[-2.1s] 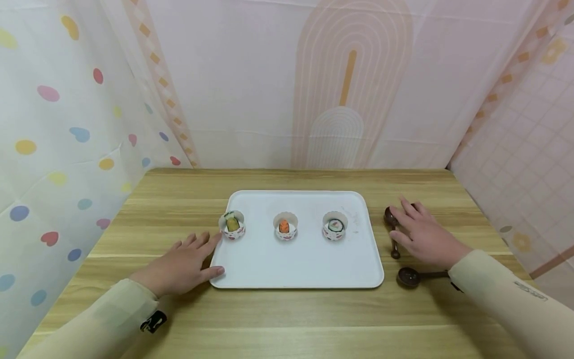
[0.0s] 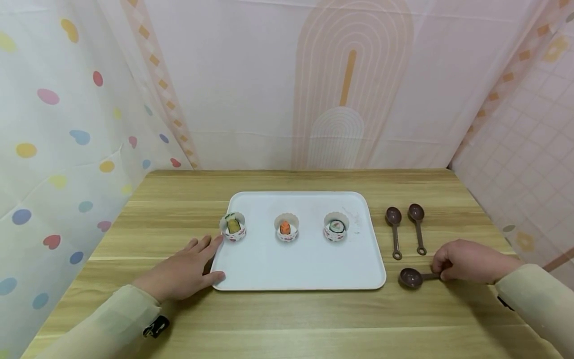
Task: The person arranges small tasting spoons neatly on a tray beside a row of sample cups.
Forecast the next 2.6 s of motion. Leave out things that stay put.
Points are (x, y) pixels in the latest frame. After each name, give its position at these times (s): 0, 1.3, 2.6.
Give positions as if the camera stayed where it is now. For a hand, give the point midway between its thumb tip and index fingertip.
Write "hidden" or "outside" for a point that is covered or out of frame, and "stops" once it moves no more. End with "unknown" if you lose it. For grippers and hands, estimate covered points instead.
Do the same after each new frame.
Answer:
brown plastic spoon: (427, 277) (417, 254) (350, 222)
right hand: (425, 276) (418, 268) (347, 247)

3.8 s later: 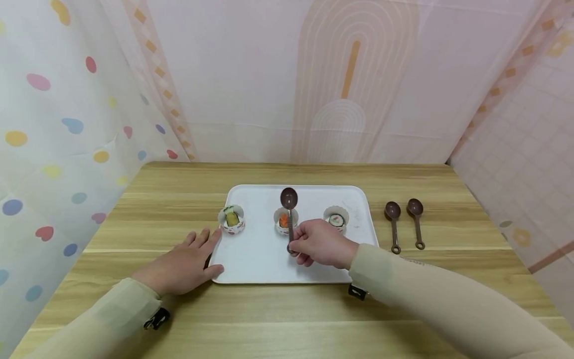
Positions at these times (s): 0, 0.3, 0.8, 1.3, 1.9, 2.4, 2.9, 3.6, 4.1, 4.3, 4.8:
brown plastic spoon: (291, 219) (272, 223) (263, 227) (262, 229) stops
right hand: (278, 248) (262, 253) (252, 255) (250, 255) (249, 254) (250, 255) (249, 257) (249, 258) (249, 259) (249, 260) (250, 254)

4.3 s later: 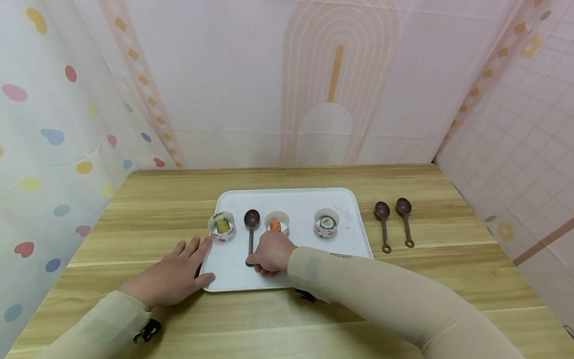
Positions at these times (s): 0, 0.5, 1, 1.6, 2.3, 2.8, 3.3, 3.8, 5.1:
right hand: (241, 266) (241, 260) (248, 235) (268, 213) unknown

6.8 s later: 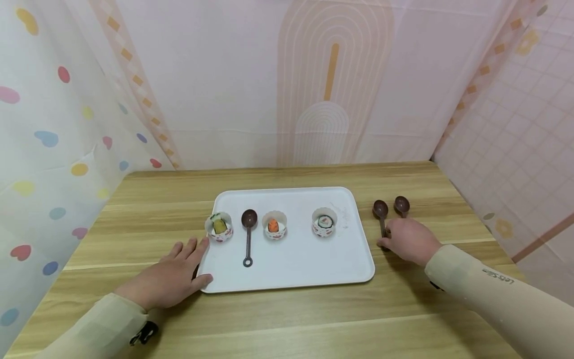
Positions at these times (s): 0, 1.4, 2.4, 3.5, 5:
brown plastic spoon: (382, 225) (381, 225) (380, 224) (367, 212) (326, 218)
right hand: (369, 243) (369, 243) (366, 241) (352, 231) (314, 239)

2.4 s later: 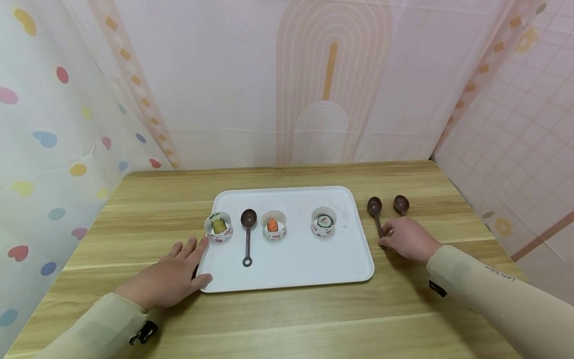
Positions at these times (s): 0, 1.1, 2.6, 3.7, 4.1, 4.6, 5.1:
brown plastic spoon: (378, 223) (366, 211) (325, 217) (305, 227) (302, 230) stops
right hand: (365, 240) (351, 230) (313, 238) (295, 248) (292, 251) stops

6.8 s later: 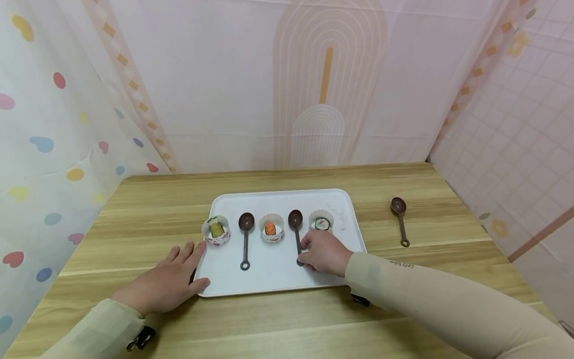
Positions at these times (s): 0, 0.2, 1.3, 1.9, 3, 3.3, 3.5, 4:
right hand: (287, 256) (286, 256) (287, 257) (287, 257) (291, 244) (295, 233) (297, 228) (305, 221)

